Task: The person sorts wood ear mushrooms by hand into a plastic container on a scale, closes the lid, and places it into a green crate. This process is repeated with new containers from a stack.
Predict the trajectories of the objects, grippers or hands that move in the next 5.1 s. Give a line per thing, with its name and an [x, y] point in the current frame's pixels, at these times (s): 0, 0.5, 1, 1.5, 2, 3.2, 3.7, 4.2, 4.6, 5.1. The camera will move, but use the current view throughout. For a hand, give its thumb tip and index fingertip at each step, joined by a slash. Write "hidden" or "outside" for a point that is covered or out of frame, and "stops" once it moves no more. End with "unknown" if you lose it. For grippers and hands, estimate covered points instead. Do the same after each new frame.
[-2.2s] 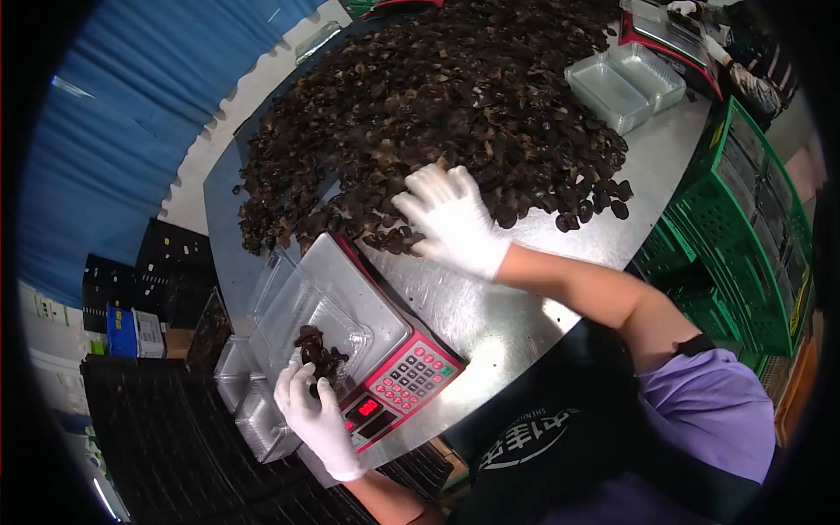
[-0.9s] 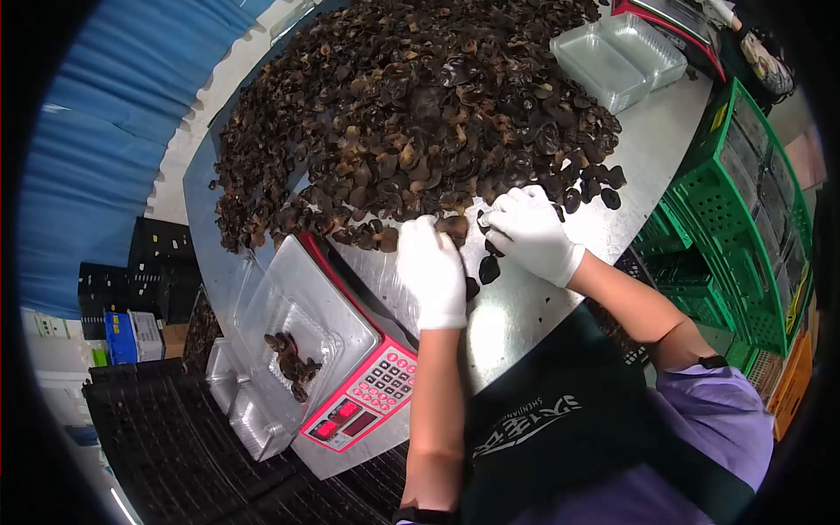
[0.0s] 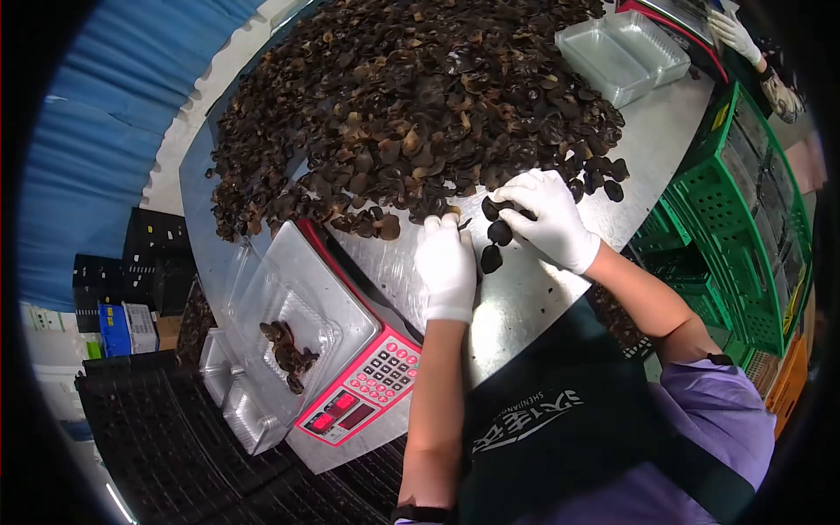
left hand: [459, 234]/[452, 226] [588, 312]/[600, 289] [488, 292]/[461, 264] [457, 243]/[441, 213] [439, 261]/[418, 229] [424, 249]/[411, 247] [451, 303]/[419, 264] [411, 258]/[402, 253] [529, 314]/[513, 283] [524, 310]/[453, 271]
right hand: [506, 213]/[498, 200] [590, 187]/[582, 172] [525, 241]/[515, 225] [489, 247]/[480, 238] [458, 217]/[462, 217] [430, 219]/[432, 194] [518, 212]/[519, 210] [556, 228]/[546, 206] [509, 220]/[504, 206] [546, 239]/[539, 212]

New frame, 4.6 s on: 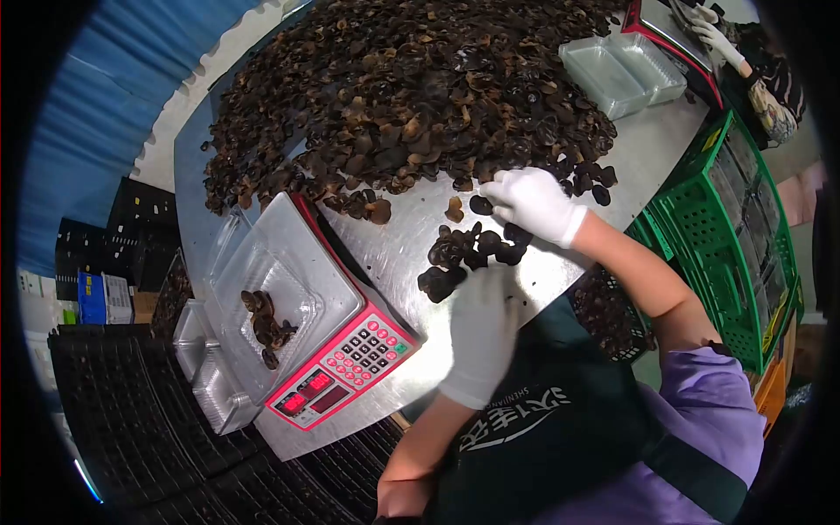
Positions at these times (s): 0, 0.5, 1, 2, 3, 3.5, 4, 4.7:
handful of dark wood ear mushrooms: [466, 255] [466, 255] [477, 232] [272, 314] stops
left hand: [514, 301]/[500, 269] [507, 301]/[442, 253] [487, 261]/[459, 203] [259, 339]/[229, 311] [449, 269]/[446, 257] [474, 256]/[464, 248] [481, 255]/[473, 240] [424, 234]/[418, 223]
right hand: [500, 210]/[496, 198] [534, 232]/[528, 207] [487, 258]/[471, 201] [293, 246]/[273, 182] [475, 213]/[466, 206] [527, 197]/[506, 183] [484, 257]/[488, 256] [441, 171]/[436, 161]

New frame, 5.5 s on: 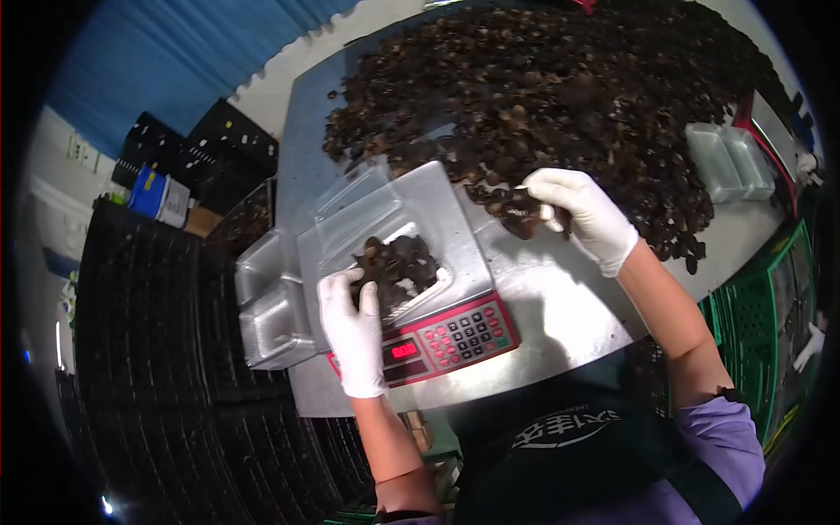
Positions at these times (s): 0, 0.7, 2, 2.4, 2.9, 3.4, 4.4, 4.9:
left hand: [367, 286]/[357, 278] [420, 318]/[419, 300] [578, 234]/[568, 220] [545, 266]/[548, 258] [376, 277]/[353, 266] [334, 332]/[311, 314] [326, 304]/[310, 283] [319, 297]/[313, 271]
right hand: [530, 186]/[523, 198] [515, 204]/[514, 176] [599, 216]/[602, 208] [579, 220]/[579, 210] [439, 238]/[437, 222] [497, 217]/[496, 186] [363, 236]/[352, 216] [383, 214]/[380, 193]

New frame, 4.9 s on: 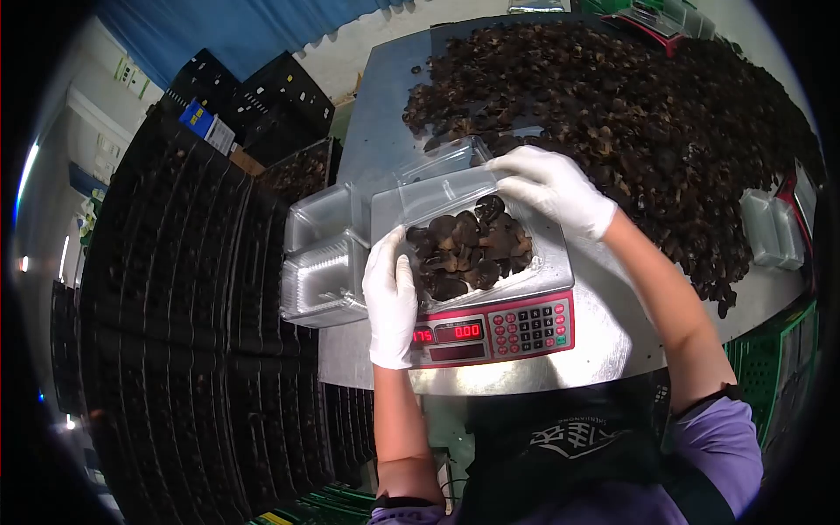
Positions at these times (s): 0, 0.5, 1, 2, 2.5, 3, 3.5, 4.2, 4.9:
left hand: [401, 259]/[402, 231] [415, 283]/[411, 275] [652, 402]/[667, 382] [632, 315]/[631, 280] [619, 295]/[628, 288] [447, 245]/[433, 220] [409, 212]/[390, 186] [487, 251]/[487, 234] [595, 260]/[588, 240]
right hand: [502, 190]/[495, 170] [619, 240]/[619, 214] [680, 240]/[678, 220] [687, 301]/[688, 292] [643, 254]/[643, 244] [547, 203]/[544, 192] [520, 202]/[513, 190] [512, 195]/[517, 187] [656, 274]/[660, 256]

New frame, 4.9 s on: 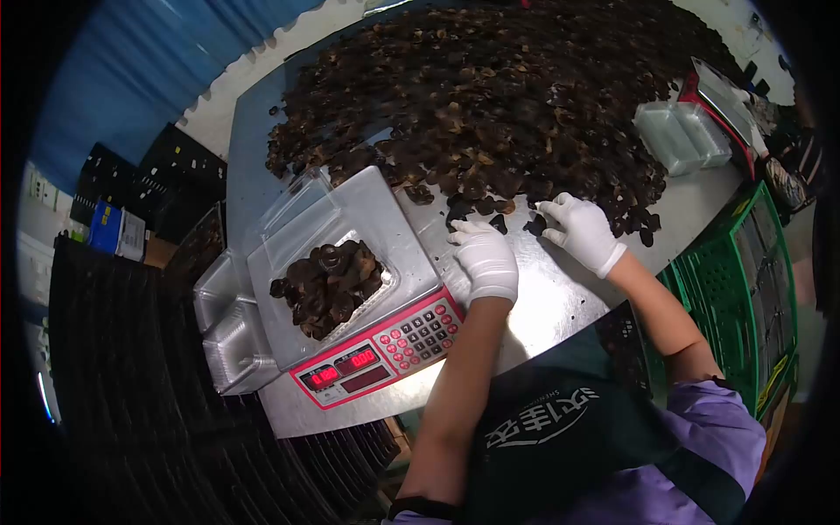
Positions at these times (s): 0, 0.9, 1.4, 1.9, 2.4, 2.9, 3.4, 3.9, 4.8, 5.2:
clear plastic clamshell container: [323, 265] [323, 265] [323, 265] [326, 266] [330, 285] [328, 316] outside outside outside outside
left hand: [478, 241]/[464, 224] [270, 270]/[283, 239] [228, 336]/[219, 319] [246, 255]/[259, 257] [303, 330]/[299, 319] [327, 394]/[297, 363] outside outside outside [249, 474]/[234, 458]
right hand: [546, 234]/[545, 213] [364, 252]/[347, 230] [408, 246]/[394, 223] [393, 276]/[389, 260] [385, 272]/[387, 273] [401, 317]/[392, 301] outside [363, 473]/[356, 477] [388, 455]/[381, 458] [422, 404]/[408, 409]

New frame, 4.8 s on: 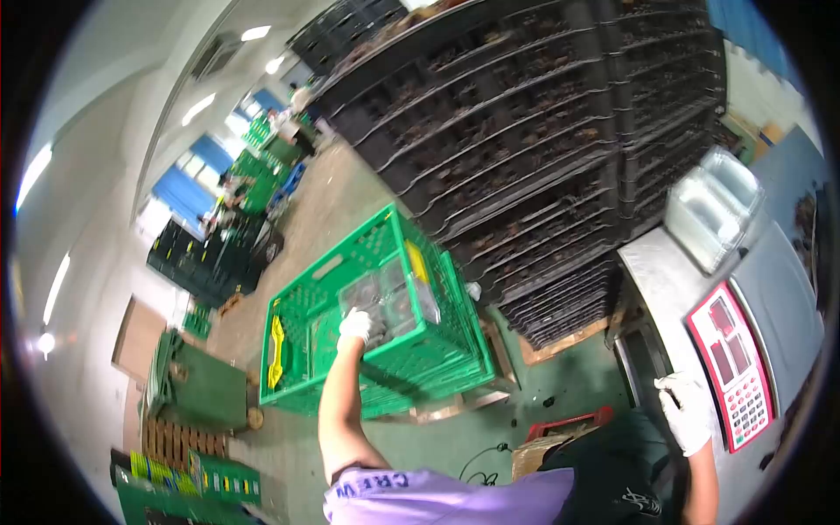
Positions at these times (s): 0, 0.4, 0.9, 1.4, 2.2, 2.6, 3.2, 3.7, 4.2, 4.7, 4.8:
clear plastic clamshell container: hidden [744, 206] [744, 206] [724, 195] [773, 306] [790, 313] [774, 313] stops
left hand: [371, 322]/[366, 322] [687, 259]/[701, 242] [725, 232]/[725, 228] [754, 194]/[752, 192] [754, 395]/[760, 389] [768, 387]/[788, 376] unknown
right hand: [665, 396]/[663, 389] [719, 424]/[723, 415] [720, 503]/[731, 494] [724, 501]/[730, 491] [725, 497]/[733, 489] unknown

